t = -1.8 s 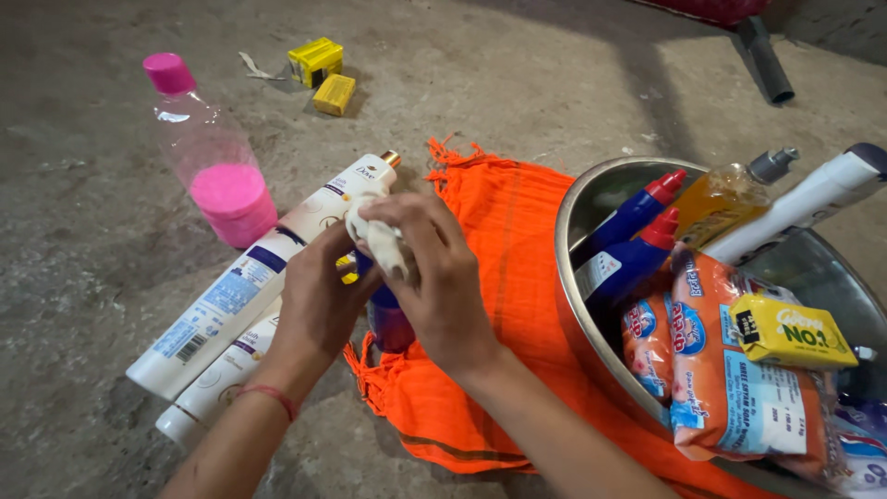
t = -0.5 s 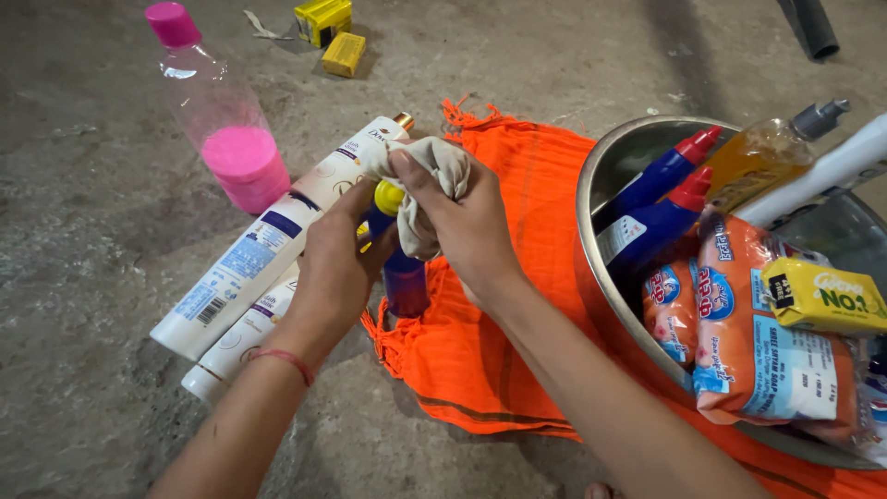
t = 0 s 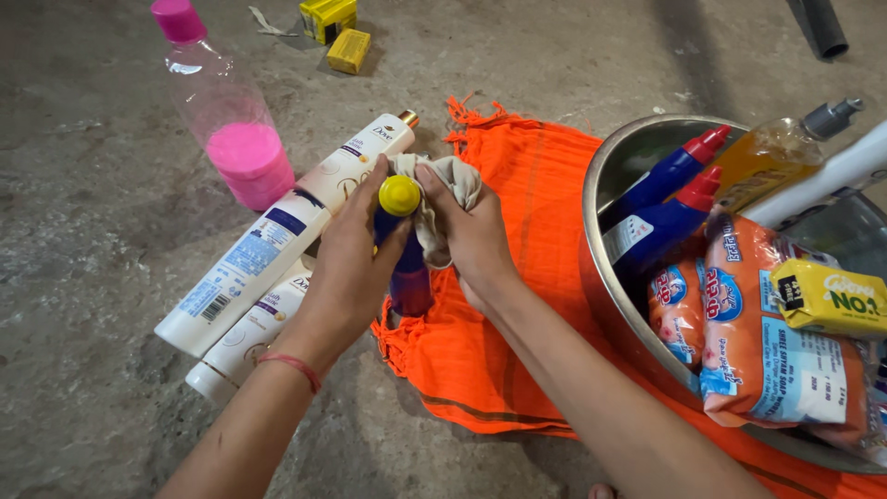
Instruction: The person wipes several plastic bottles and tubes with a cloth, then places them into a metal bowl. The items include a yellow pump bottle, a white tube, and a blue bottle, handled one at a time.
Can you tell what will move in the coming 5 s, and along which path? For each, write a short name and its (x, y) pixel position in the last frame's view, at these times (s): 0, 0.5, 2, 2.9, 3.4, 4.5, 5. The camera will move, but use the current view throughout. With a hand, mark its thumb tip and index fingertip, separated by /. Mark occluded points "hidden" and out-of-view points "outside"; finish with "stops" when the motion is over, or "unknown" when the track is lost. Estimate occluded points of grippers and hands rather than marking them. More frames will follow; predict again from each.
off-white wiping cloth: (442, 198) (446, 210) (450, 230) (447, 256) (449, 214) (452, 274) (446, 216)
left hand: (407, 227)/(381, 155) (413, 226)/(389, 160) (410, 231)/(392, 165) (412, 231)/(395, 166) (413, 227)/(390, 165) stops
right hand: (426, 169)/(427, 199) (428, 183)/(426, 200) (435, 197)/(429, 219) (432, 235)/(428, 250) (437, 183)/(441, 217) (441, 254)/(439, 265) (425, 193)/(425, 218)

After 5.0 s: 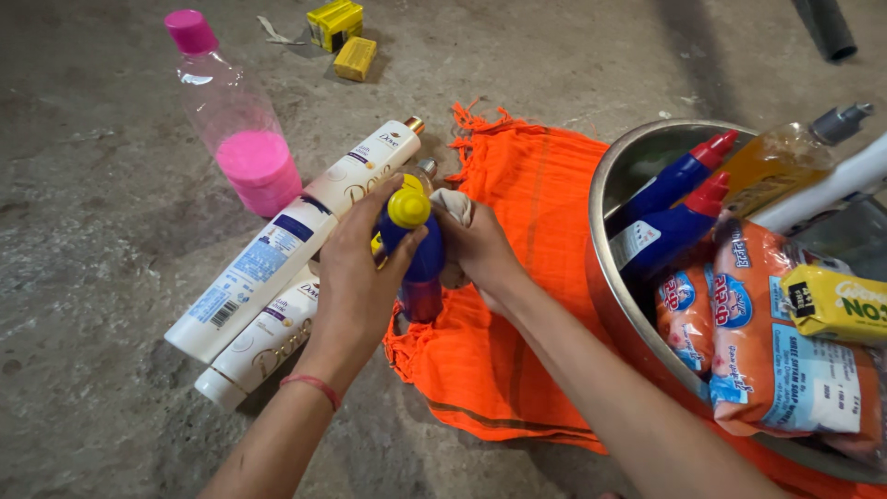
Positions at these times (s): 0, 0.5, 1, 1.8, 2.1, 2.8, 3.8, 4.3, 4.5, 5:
blue cleaner bottle with yellow cap: (417, 258) (409, 254) (415, 257) (419, 254) (419, 251) (406, 241) (380, 222) (372, 221) stops
off-white wiping cloth: (452, 222) (467, 288) (454, 214) (465, 285) (461, 288) (462, 239) (433, 250) (414, 221) (418, 259) (399, 277)
left hand: (421, 233)/(397, 179) (411, 224)/(389, 176) (417, 234)/(392, 179) (437, 238)/(376, 212) (439, 243)/(377, 214) (427, 246)/(379, 213) (398, 214)/(346, 212) (378, 204)/(342, 203) stops
right hand: (431, 199)/(432, 224) (456, 258)/(440, 265) (434, 184)/(437, 215) (461, 258)/(451, 275) (453, 259)/(460, 288) (458, 208)/(445, 213) (431, 231)/(426, 239) (405, 223)/(416, 201) (401, 250)/(421, 240) (372, 285)/(387, 245)

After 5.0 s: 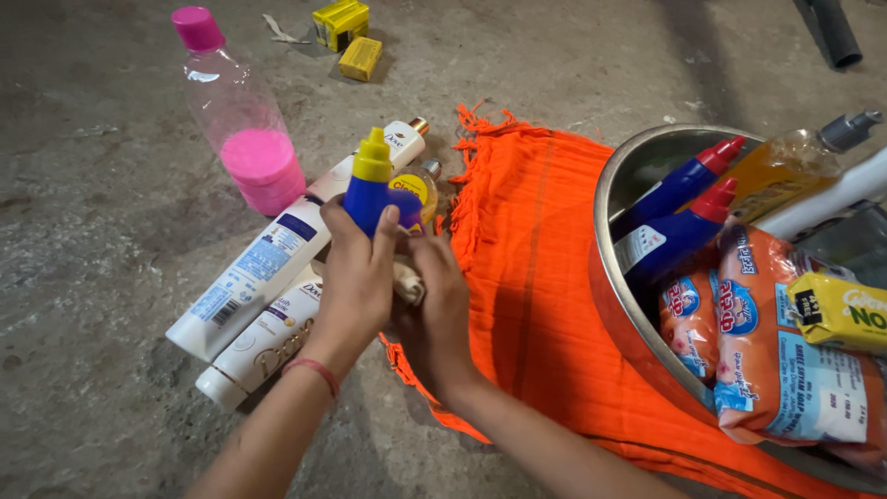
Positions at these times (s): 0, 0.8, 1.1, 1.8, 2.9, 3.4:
blue cleaner bottle with yellow cap: (380, 219) (383, 224) (391, 225) (392, 224) (357, 209) (300, 192)
off-white wiping cloth: (406, 280) (424, 252) (421, 262) (436, 265) (463, 292) (413, 310)
left hand: (388, 209)/(351, 206) (393, 217)/(350, 211) (411, 224)/(358, 204) (423, 214)/(382, 184) (351, 167)/(342, 154) (318, 165)/(263, 136)
right hand: (379, 287)/(395, 248) (425, 236)/(418, 222) (406, 284)/(432, 232) (453, 215)/(419, 213) (442, 245)/(408, 262) (434, 262)/(397, 269)

